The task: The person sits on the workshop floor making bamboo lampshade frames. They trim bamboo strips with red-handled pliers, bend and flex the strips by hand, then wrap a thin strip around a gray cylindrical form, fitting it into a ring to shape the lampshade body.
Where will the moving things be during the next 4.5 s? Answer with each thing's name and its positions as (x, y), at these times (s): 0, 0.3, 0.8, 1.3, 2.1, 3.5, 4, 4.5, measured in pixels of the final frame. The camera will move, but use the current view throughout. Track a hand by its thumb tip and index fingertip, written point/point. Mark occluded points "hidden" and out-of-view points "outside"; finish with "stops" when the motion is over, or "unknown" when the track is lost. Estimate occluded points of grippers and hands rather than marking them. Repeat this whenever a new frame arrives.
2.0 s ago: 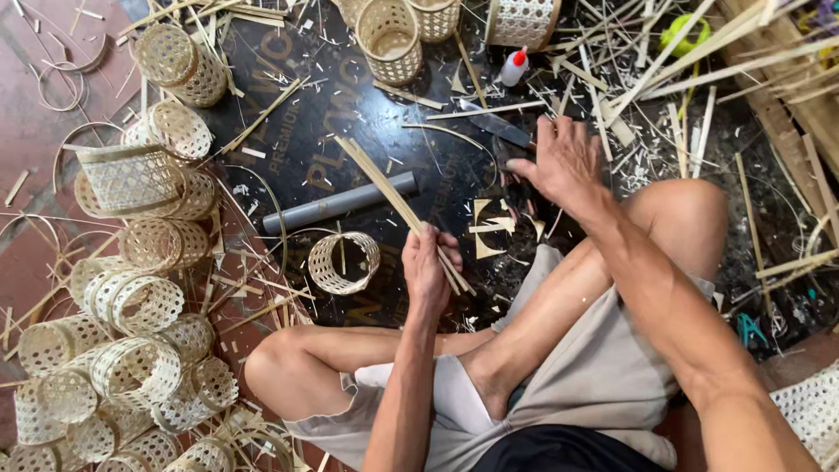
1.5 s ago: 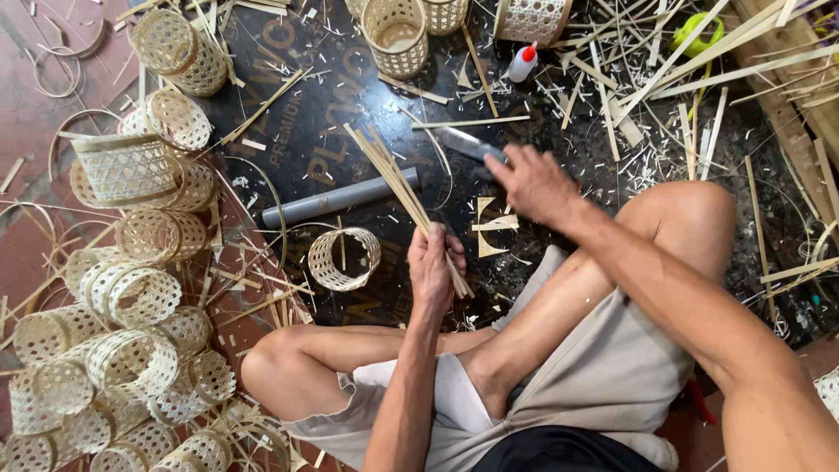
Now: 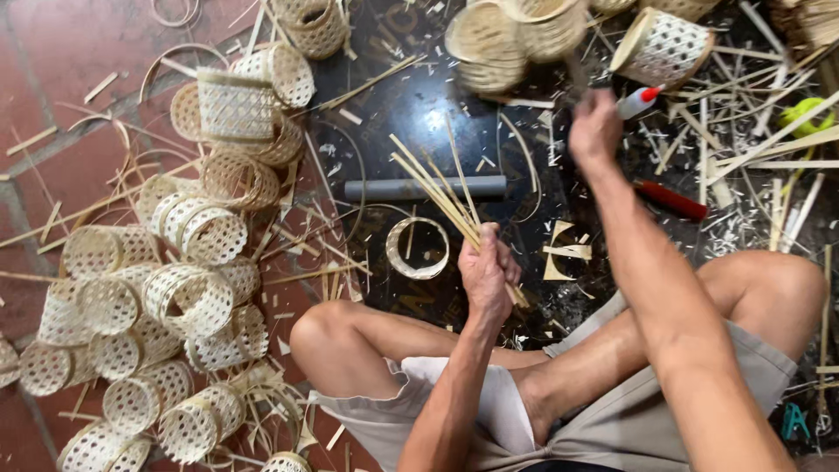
bundle of bamboo strips: (461, 220) (470, 215) (460, 220) (475, 224) (486, 212) (537, 166) stops
thin bamboo strip: (578, 76) (595, 106) (581, 131) hidden hidden hidden hidden hidden
thin bamboo strip: hidden hidden hidden hidden hidden (587, 305) (572, 336) (574, 302)
left hand: (488, 229)/(495, 226) (494, 230)/(499, 226) (489, 228)/(497, 232) (503, 234)/(507, 224) (514, 227)/(525, 225) (540, 350)/(531, 319) (448, 371)/(446, 354) (488, 309)/(487, 292)
right hand: (584, 88)/(585, 88) (593, 88)/(595, 76) (589, 149)/(581, 149) (489, 20)/(496, 42) (493, 43)/(509, 52) (641, 289)/(628, 268) (654, 297)/(648, 291) (673, 305)/(663, 313)

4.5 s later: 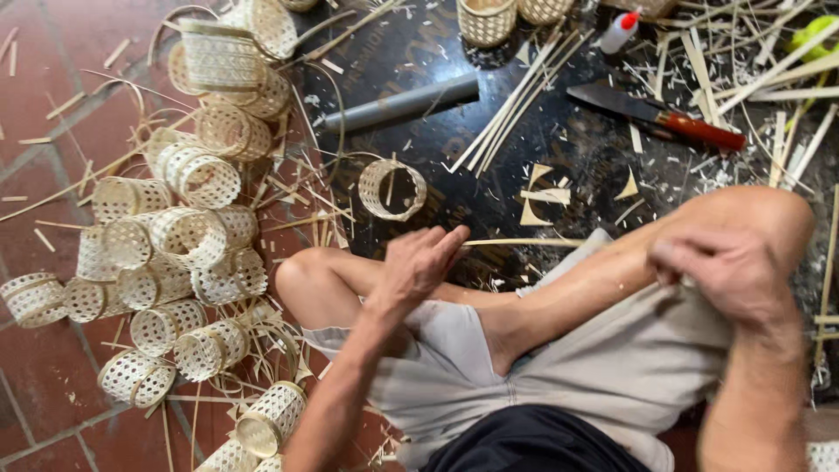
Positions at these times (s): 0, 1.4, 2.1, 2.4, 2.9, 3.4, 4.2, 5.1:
gray plastic pipe: (400, 105) (445, 182) (470, 229) (497, 253) (564, 371) (438, 210) (395, 282) (364, 215)
thin bamboo strip: (551, 243) (565, 268) (619, 355) (552, 301) (442, 280) (440, 276) hidden hidden
left hand: (466, 252)/(465, 235) (420, 239)/(454, 248) (440, 279)/(484, 282) (442, 320)/(494, 320) (453, 384)/(471, 358) (414, 265)/(439, 268) (385, 306)/(428, 294) (373, 245)/(396, 242)
right hand: (653, 242)/(645, 252) (710, 295)/(707, 308) (835, 380)/(813, 401) (612, 184)/(619, 218) (378, 181)/(395, 201) (501, 319)/(485, 298) unknown

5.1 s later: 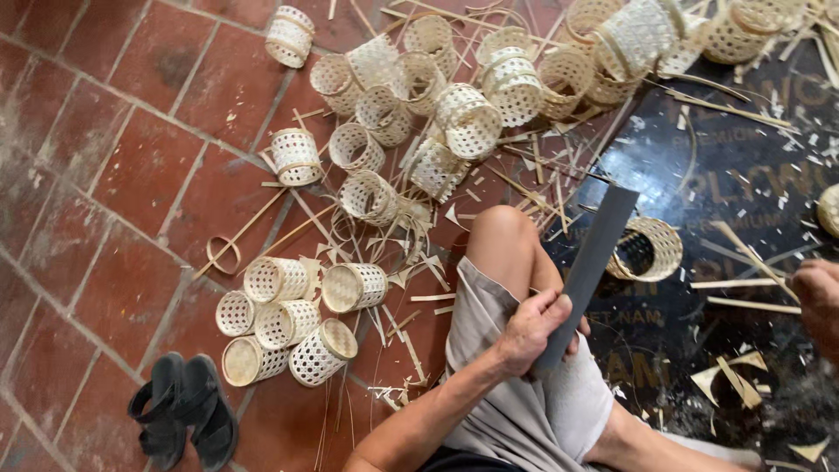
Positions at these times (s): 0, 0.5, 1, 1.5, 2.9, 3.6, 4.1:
gray plastic pipe: (585, 273) (668, 342) (687, 365) outside outside outside (715, 377)
thin bamboo strip: hidden (728, 450) outside outside (650, 459) outside (667, 453)
left hand: (568, 300)/(578, 313) (624, 370)/(629, 370) (636, 392)/(639, 392) outside (641, 467)/(661, 444) outside/(703, 445) (633, 404)/(650, 364)

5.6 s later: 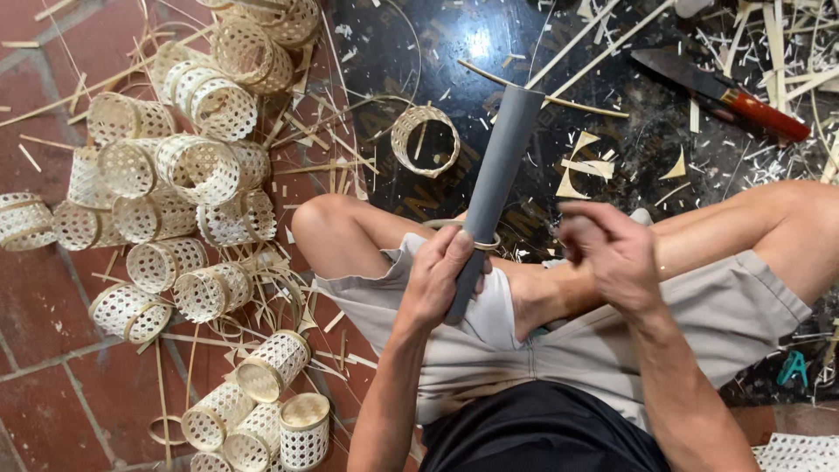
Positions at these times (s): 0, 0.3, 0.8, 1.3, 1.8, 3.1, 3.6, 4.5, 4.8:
gray plastic pipe: (494, 194) (463, 219) (410, 223) (457, 179) (538, 182) (527, 160) (550, 266) (587, 232) (575, 270)
thin bamboo strip: (482, 244) (461, 254) hidden hidden hidden hidden hidden hidden hidden
thin bamboo strip: hidden hidden hidden (622, 140) (672, 325) (534, 241) (552, 331) (549, 268) (547, 306)
left hand: (467, 231)/(481, 234) (445, 262)/(473, 239) (398, 243)/(438, 218) (448, 227)/(471, 191) (502, 229)/(543, 235) (496, 229)/(472, 186) (517, 291)/(579, 315) (538, 278)/(548, 244) (526, 295)/(555, 301)
right hand: (576, 224)/(565, 212) (480, 261)/(482, 246) (522, 81)/(544, 63) (625, 136)/(629, 136) (707, 339)/(701, 318) (628, 286)/(607, 261) (542, 256)/(535, 257) (565, 272)/(570, 225) (556, 305)/(555, 253)

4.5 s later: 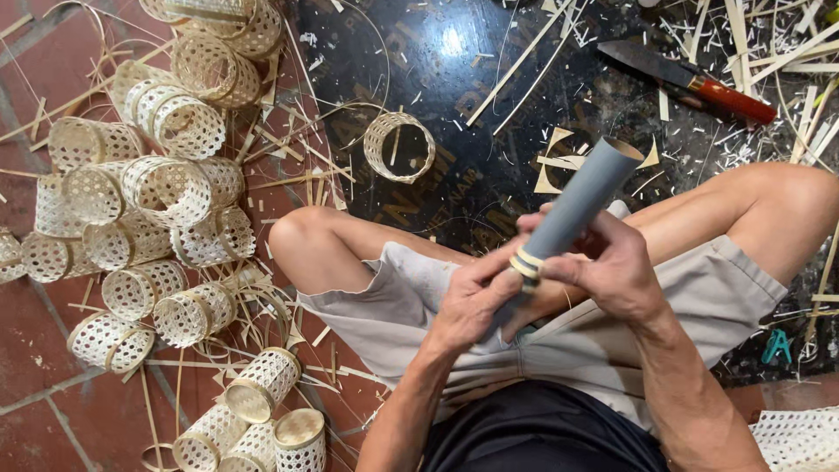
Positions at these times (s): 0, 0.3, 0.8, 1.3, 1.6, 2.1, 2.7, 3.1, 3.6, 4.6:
gray plastic pipe: (564, 226) (555, 263) (468, 203) (420, 232) (428, 223) (507, 184) (524, 223) (586, 307) (505, 159) (544, 183)
thin bamboo strip: (527, 265) (529, 302) (512, 238) (472, 78) (473, 65) stops
thin bamboo strip: (540, 73) (540, 73) (540, 73) (540, 73) (564, 70) (626, 211) (585, 290) (493, 280) (519, 254) (507, 243)
left hand: (518, 275)/(526, 240) (509, 292)/(538, 296) (451, 240)/(470, 220) (416, 255)/(450, 230) (416, 245)/(451, 219) (483, 246)/(500, 216) (471, 286)/(528, 287) (513, 329)/(569, 347) (483, 229)/(459, 181) (495, 240)/(495, 194)
right hand: (545, 267)/(546, 219) (539, 300)/(534, 248) (515, 259)/(515, 230) (474, 83)/(481, 79) (564, 73)/(564, 81) (636, 203)/(626, 204) (707, 233)/(681, 255) (479, 248)/(471, 277) (563, 285)/(571, 282) (532, 257)/(535, 251)

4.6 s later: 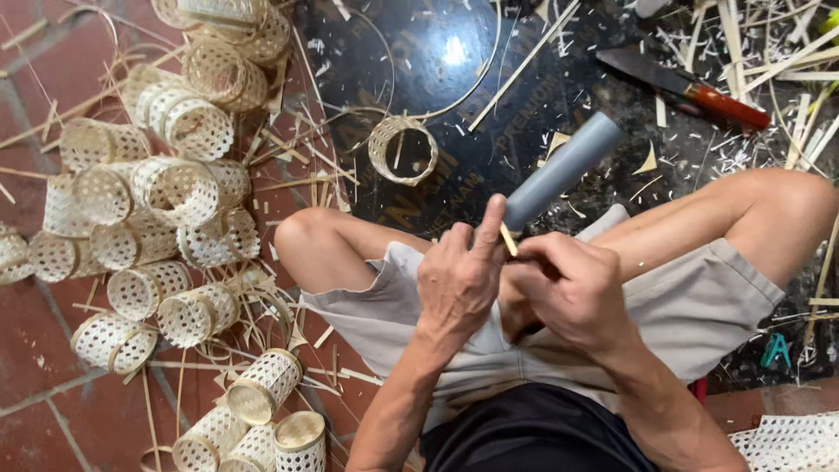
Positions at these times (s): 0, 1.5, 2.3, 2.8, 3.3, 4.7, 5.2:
gray plastic pipe: (544, 186) (418, 228) (423, 225) (487, 200) (504, 217) (512, 218) (552, 253)
thin bamboo strip: (509, 240) (501, 128) (485, 89) stops
thin bamboo strip: (524, 66) (524, 66) (550, 88) (619, 231) (612, 284) (519, 267) (534, 270)
left hand: (496, 242)/(496, 196) (403, 241)/(435, 215) (420, 239)/(441, 229) (460, 240)/(497, 242) (466, 269)/(510, 272) (466, 268)/(502, 262) (505, 264)/(546, 233)
right hand: (533, 258)/(535, 253) (478, 176)/(474, 167) (550, 78)/(547, 79) (628, 221)/(621, 223) (724, 269)/(707, 291) (608, 235)/(595, 259) (503, 221)/(497, 227)

